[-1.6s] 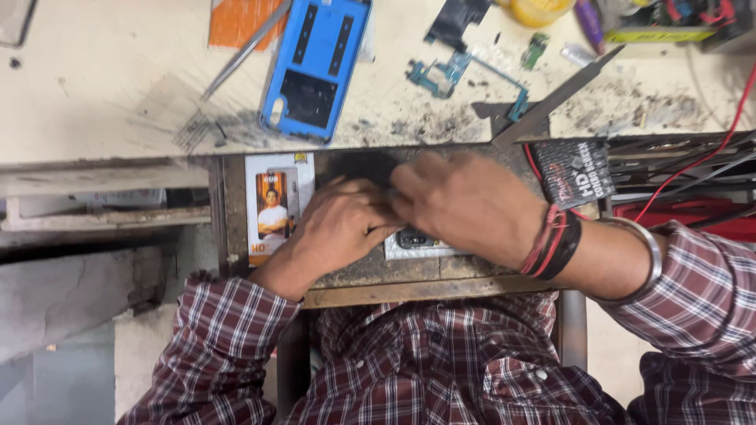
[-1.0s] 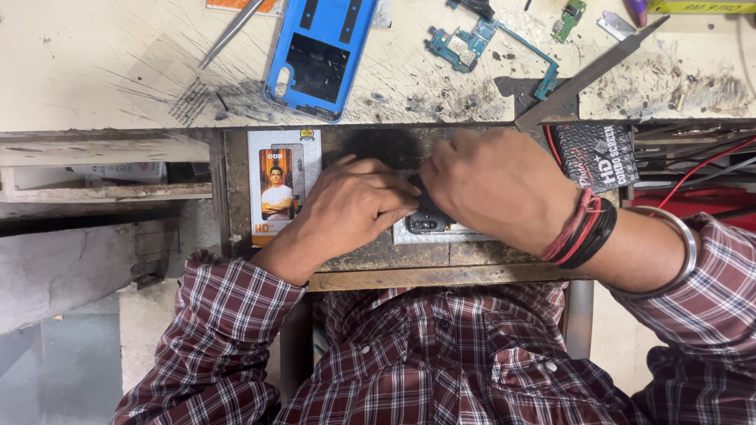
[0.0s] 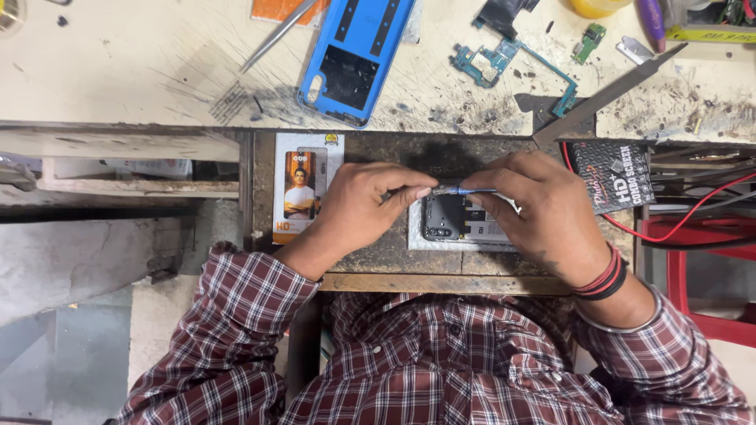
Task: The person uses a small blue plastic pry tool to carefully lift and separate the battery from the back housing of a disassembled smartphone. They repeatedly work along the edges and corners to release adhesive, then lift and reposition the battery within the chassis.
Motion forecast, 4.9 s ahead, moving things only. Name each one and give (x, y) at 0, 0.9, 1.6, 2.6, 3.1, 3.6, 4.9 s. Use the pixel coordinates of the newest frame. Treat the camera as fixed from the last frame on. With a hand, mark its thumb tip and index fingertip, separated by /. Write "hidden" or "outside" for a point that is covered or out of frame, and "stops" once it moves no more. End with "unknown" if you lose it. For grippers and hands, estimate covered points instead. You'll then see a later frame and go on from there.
blue precision screwdriver: (470, 191) (527, 212) (499, 201) (461, 222) hidden hidden hidden
left hand: (428, 195)/(433, 184) (335, 71)/(359, 43) (423, 254)/(443, 176) (428, 254)/(455, 176) (427, 258)/(454, 176) (421, 254)/(445, 178) (427, 257)/(445, 179)
right hand: (479, 200)/(471, 183) (531, 219)/(539, 207) (517, 212)/(511, 195) (500, 236)/(467, 214) (465, 237)/(473, 229) (449, 239)/(455, 220) (465, 239)/(467, 229)

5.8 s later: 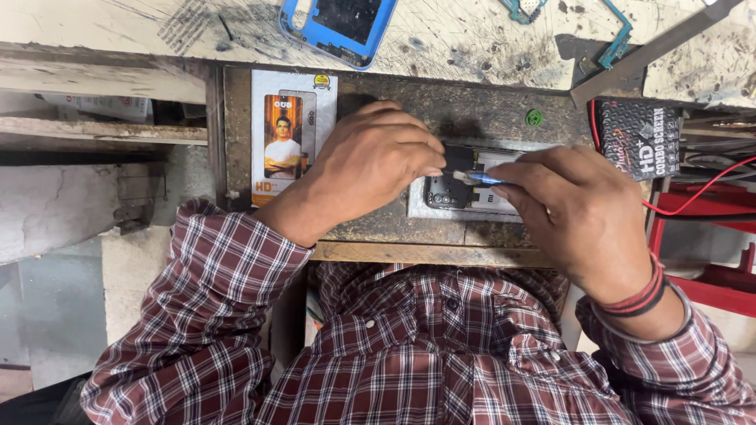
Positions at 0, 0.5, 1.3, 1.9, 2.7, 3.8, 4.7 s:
opened smartphone with battery: (487, 184) (497, 179) (498, 172) (496, 167) stops
left hand: (432, 171)/(438, 168) (430, 177)/(446, 176) (418, 159)/(441, 165) stops
right hand: (505, 194)/(496, 176) (502, 232)/(470, 201) (461, 224)/(464, 208) (449, 223)/(450, 210) (448, 224)/(453, 211) (446, 222)/(453, 212) (451, 219)/(457, 207)

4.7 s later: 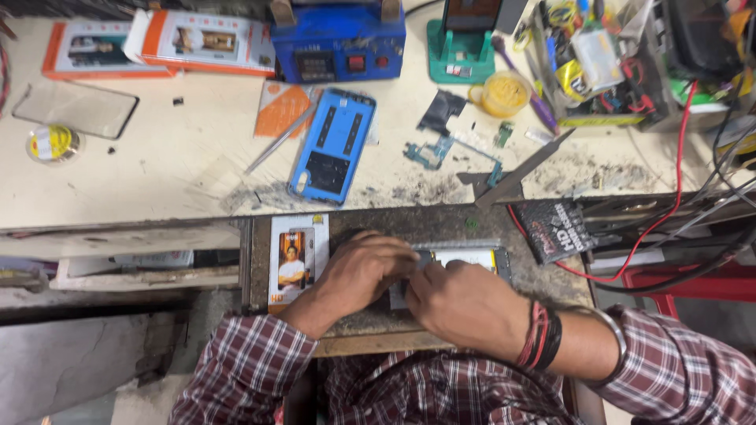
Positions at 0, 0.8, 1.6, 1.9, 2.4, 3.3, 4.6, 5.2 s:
blue precision screwdriver: hidden (450, 261) (437, 300) (439, 290) (452, 270) (471, 287) hidden hidden
left hand: (401, 270)/(411, 272) (416, 265)/(421, 254) (419, 275)/(422, 265) (420, 275)/(423, 265) (412, 264)/(414, 257) (403, 262)/(406, 245) (411, 318)/(425, 254) (408, 310)/(422, 251)
right hand: (426, 311)/(431, 301) (453, 268)/(451, 252) (460, 309)/(445, 294) (460, 298)/(450, 283) (468, 277)/(466, 266) (487, 296)/(482, 281) (454, 333)/(448, 323) (444, 324)/(452, 314)

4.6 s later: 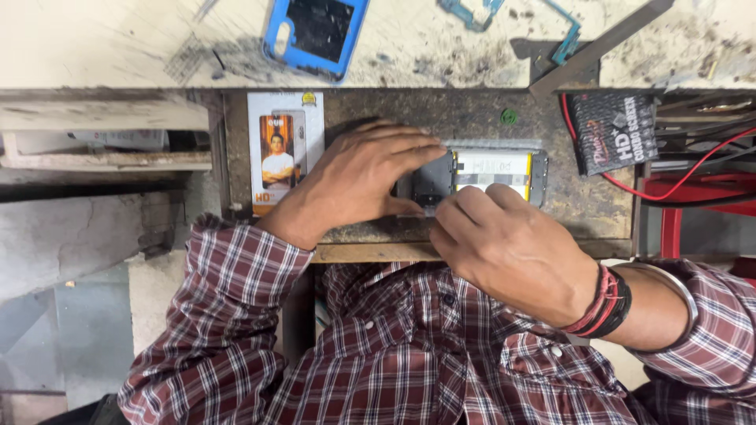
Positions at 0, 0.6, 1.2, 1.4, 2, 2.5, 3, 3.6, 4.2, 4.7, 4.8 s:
blue precision screwdriver: hidden hidden hidden hidden hidden hidden hidden (495, 174) (567, 172) (567, 144) (567, 158)
left hand: (417, 220)/(442, 148) (414, 212)/(439, 144) (414, 210)/(440, 143) (415, 209)/(440, 143) (419, 216)/(442, 147) (419, 217)/(443, 147) (420, 219)/(445, 148) (429, 171)/(428, 159) (341, 47)/(346, 8) (425, 223)/(437, 144) (425, 224)/(437, 146)
right hand: (468, 244)/(462, 232) (456, 232)/(467, 221) (454, 231)/(461, 217) (460, 232)/(463, 220) (478, 224)/(476, 214) (480, 220)/(477, 209) (497, 222)/(466, 208) (500, 182)/(500, 166) (552, 167)/(561, 162) (537, 192)/(546, 165) (506, 223)/(503, 182)

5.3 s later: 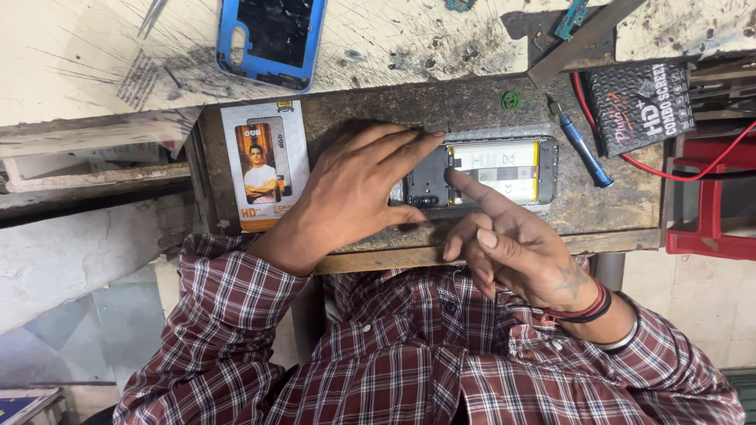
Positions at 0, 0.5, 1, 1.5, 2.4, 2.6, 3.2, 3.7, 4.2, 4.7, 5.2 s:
opened smartphone with battery: (481, 174) (480, 174) (482, 175) (478, 178) (480, 186) (480, 166) (473, 183) (475, 189) (478, 183) (477, 187) (471, 158)
black motherboard cover plate: (429, 177) (429, 177) (397, 165) (365, 138) (354, 118) stops
left hand: (421, 227)/(435, 134) (419, 230)/(432, 135) (413, 196)/(396, 114) (383, 162)/(350, 96) (450, 155)/(456, 124) (466, 175)/(472, 141) (475, 184)/(469, 171) (476, 191)/(466, 182) (478, 205)/(469, 187) (475, 205)/(463, 193) (466, 177)/(466, 131)
right hand: (488, 230)/(456, 176) (503, 211)/(456, 178) (492, 219)/(510, 156) (497, 215)/(518, 125) (466, 233)/(515, 167) (463, 222)/(518, 148) (505, 178)/(496, 156) (493, 174)/(498, 162) (498, 181)/(493, 165) (489, 178)/(500, 158) (475, 230)/(528, 143)

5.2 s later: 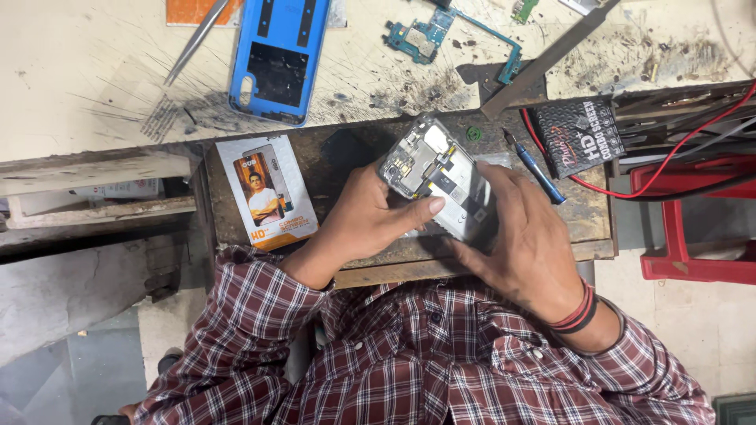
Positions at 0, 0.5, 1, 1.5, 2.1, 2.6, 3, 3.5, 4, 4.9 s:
blue precision screwdriver: (535, 169) (535, 169) (534, 168) (539, 177) (530, 209) (511, 211) hidden hidden hidden hidden
opened smartphone with battery: (443, 183) (443, 193) (447, 201) (449, 202) (437, 204) (439, 205) (441, 204) (442, 200) stops
left hand: (440, 198)/(438, 161) (407, 245)/(403, 151) (411, 243)/(417, 159) (411, 243)/(415, 163) (423, 248)/(429, 171) (442, 246)/(449, 170) (439, 245)/(450, 172) (444, 243)/(450, 170) (443, 239)/(448, 169) (440, 238)/(443, 168)
right hand: (452, 247)/(489, 168) (473, 234)/(472, 171) (536, 192)/(546, 169) (568, 201)/(556, 176) (555, 226)/(545, 207) (549, 234)/(525, 210) (524, 245)/(510, 225) (527, 236)/(510, 215) (514, 228)/(520, 214) (509, 228)/(510, 216)

